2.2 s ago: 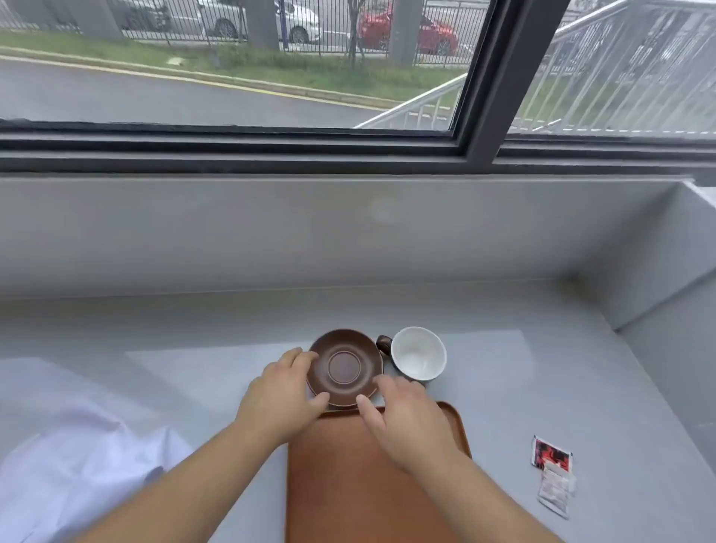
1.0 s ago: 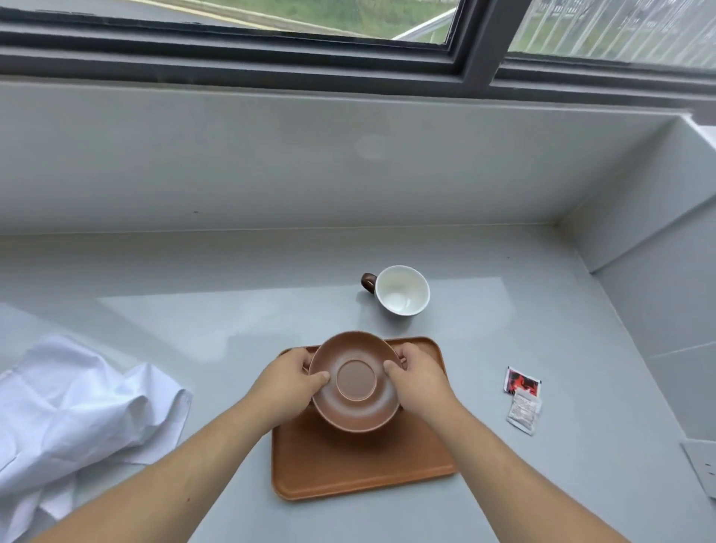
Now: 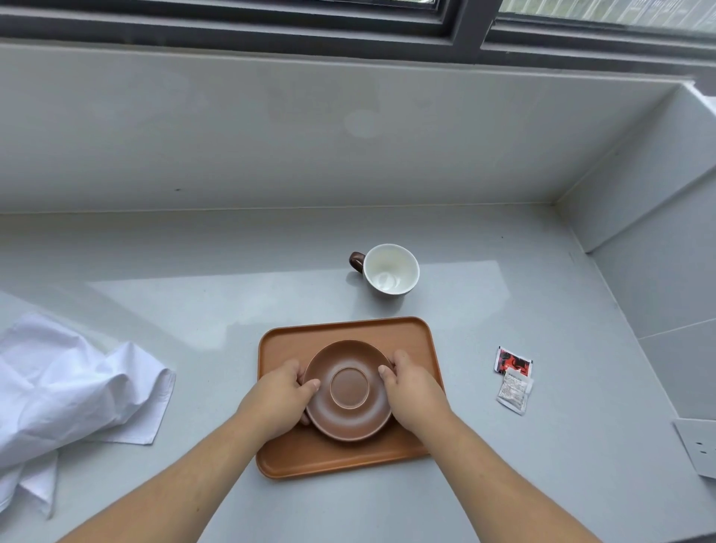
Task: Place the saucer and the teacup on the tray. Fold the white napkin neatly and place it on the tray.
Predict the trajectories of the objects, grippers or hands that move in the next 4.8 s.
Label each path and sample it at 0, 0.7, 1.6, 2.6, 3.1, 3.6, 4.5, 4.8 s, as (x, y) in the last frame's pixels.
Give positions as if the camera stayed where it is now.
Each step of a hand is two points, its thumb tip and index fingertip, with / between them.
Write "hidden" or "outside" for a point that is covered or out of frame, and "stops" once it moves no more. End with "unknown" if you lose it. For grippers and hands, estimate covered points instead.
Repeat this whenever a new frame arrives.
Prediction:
brown saucer: (349, 390) (349, 390) (338, 372) stops
brown teacup with white interior: (390, 271) (390, 271) (371, 297) (352, 383) (341, 368) stops
left hand: (315, 379)/(302, 390) (317, 379)/(302, 388) (332, 301)/(327, 302) (308, 396)/(301, 395) (128, 417)/(125, 395) outside outside outside
right hand: (385, 364)/(392, 369) (382, 362)/(388, 360) (398, 301)/(392, 292) (375, 372)/(379, 353) (161, 374)/(167, 342) (16, 426)/(41, 390) outside outside

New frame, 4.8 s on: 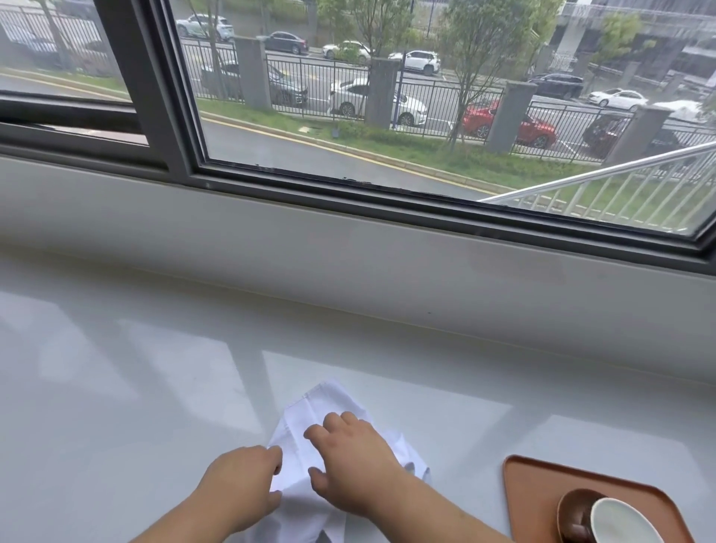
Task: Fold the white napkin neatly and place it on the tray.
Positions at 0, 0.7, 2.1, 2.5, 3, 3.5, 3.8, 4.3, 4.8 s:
white cloth napkin: (313, 459) (319, 459) (402, 334) (431, 338) (430, 355) (430, 339) (421, 359) (419, 348) (423, 361)
left hand: (286, 486)/(281, 466) (265, 443)/(256, 451) (356, 264)/(342, 257) (398, 223)/(393, 222) (357, 264)/(351, 265) (372, 239)/(349, 237) (346, 269)/(333, 272) (329, 267)/(331, 269) (316, 361)/(321, 366)
right hand: (314, 464)/(316, 434) (326, 464)/(327, 438) (483, 216)/(519, 207) (562, 288)/(579, 286) (581, 313)/(621, 314) (593, 290)/(625, 281) (597, 306)/(624, 308) (609, 307)/(604, 325) (583, 428)/(563, 412)

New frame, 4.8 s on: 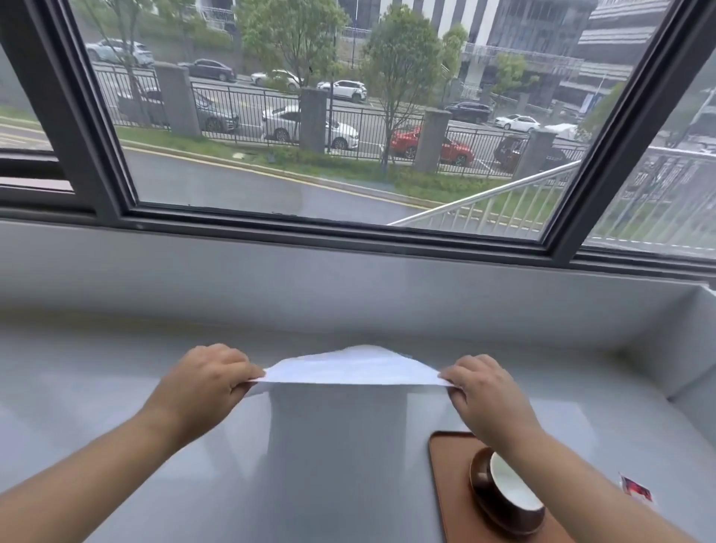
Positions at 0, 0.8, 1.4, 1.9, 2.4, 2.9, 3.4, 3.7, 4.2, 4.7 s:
white cloth napkin: (352, 368) (327, 524) (325, 462) (326, 451) (327, 453) (329, 452) (331, 430) (328, 424) (326, 428) (329, 460)
left hand: (250, 376)/(256, 381) outside (240, 426)/(229, 439) (250, 411)/(239, 423) (243, 418)/(239, 406) (254, 504)/(259, 477) (254, 424)/(246, 434) (258, 402)/(250, 413) (256, 424)/(249, 419) (259, 508)/(255, 514)
right hand: (459, 394)/(444, 386) outside (410, 429)/(422, 434) (406, 403)/(408, 411) (415, 406)/(415, 396) (424, 486)/(415, 479) (414, 412)/(413, 415) (409, 395)/(409, 398) (375, 440)/(375, 428) (307, 542)/(301, 489)

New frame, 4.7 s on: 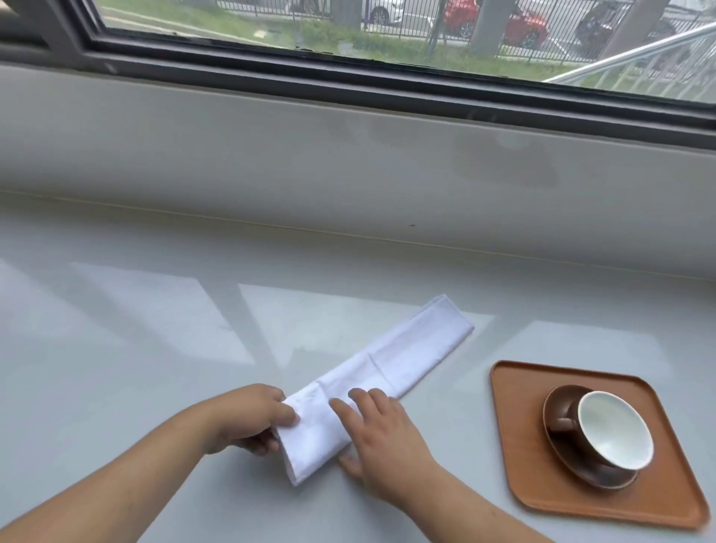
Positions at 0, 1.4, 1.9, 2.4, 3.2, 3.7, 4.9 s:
white cloth napkin: (373, 378) (409, 396) (407, 387) (407, 387) (406, 408) (404, 389) (408, 420)
left hand: (290, 423)/(286, 427) (389, 399)/(390, 401) (397, 353)/(384, 349) (375, 450)/(379, 420) (383, 436)/(375, 430) (388, 375)/(373, 369) (393, 404)/(381, 392)
right hand: (346, 463)/(338, 407) (434, 387)/(420, 382) (438, 349)/(442, 357) (428, 440)/(434, 423) (428, 424)/(436, 439) (428, 377)/(444, 392) (428, 393)/(437, 394)

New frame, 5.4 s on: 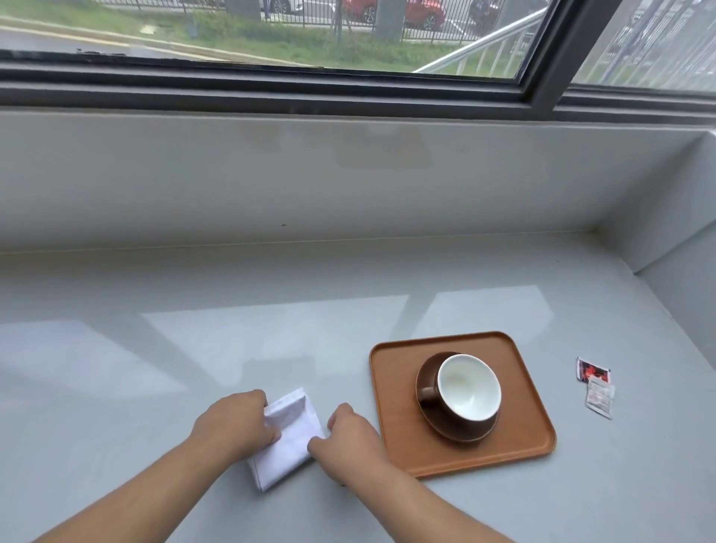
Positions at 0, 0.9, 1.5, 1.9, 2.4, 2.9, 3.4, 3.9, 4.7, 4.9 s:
white cloth napkin: (286, 439) (372, 382) (388, 418) (401, 427) (414, 428) (415, 431) (418, 435) (408, 438) stops
left hand: (275, 428)/(263, 416) (368, 401)/(364, 395) (375, 428)/(358, 440) (390, 436)/(365, 446) (405, 432)/(370, 438) (397, 436)/(370, 451) (404, 445)/(365, 454) (407, 456)/(372, 457) stops
right hand: (318, 442)/(330, 428) (397, 352)/(382, 332) (414, 377)/(409, 381) (417, 380)/(417, 383) (395, 392)/(405, 386) (401, 386)/(408, 387) (396, 395)/(406, 392) (397, 393)/(400, 387) stops

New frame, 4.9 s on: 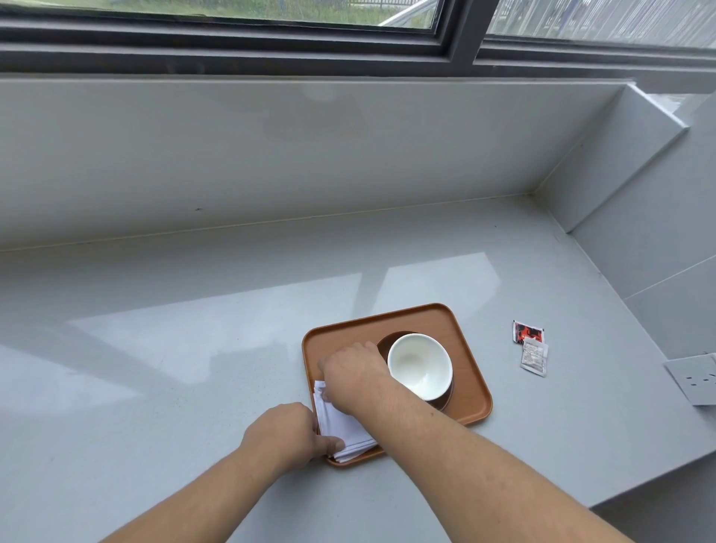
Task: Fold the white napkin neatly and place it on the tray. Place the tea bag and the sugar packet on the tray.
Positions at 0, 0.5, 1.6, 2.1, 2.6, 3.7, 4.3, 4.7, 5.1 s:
white cloth napkin: (343, 424) (341, 429) hidden hidden hidden (366, 392) stops
red tea bag packet: (528, 333) (528, 333) (528, 333) (537, 337) (507, 321) (435, 304) (419, 298) (417, 293) (418, 311)
white and brown sugar packet: (535, 357) (535, 357) (535, 357) (534, 359) (525, 349) (468, 314) (443, 313) (435, 322) (438, 322)
left hand: (341, 441)/(305, 448) (320, 400)/(298, 415) (533, 351)/(534, 321) (537, 341)/(534, 326) (516, 314)/(501, 317) (444, 303)/(436, 303) (416, 291)/(421, 294) (411, 295)/(419, 294) (416, 304)/(407, 304)
right hand: (329, 378)/(334, 368) (338, 384)/(337, 374) (551, 365)/(558, 341) (543, 359)/(553, 342) (544, 357)/(538, 334) (478, 311)/(464, 297) (452, 306)/(447, 296) (452, 310)/(439, 304) (447, 310)/(451, 304)

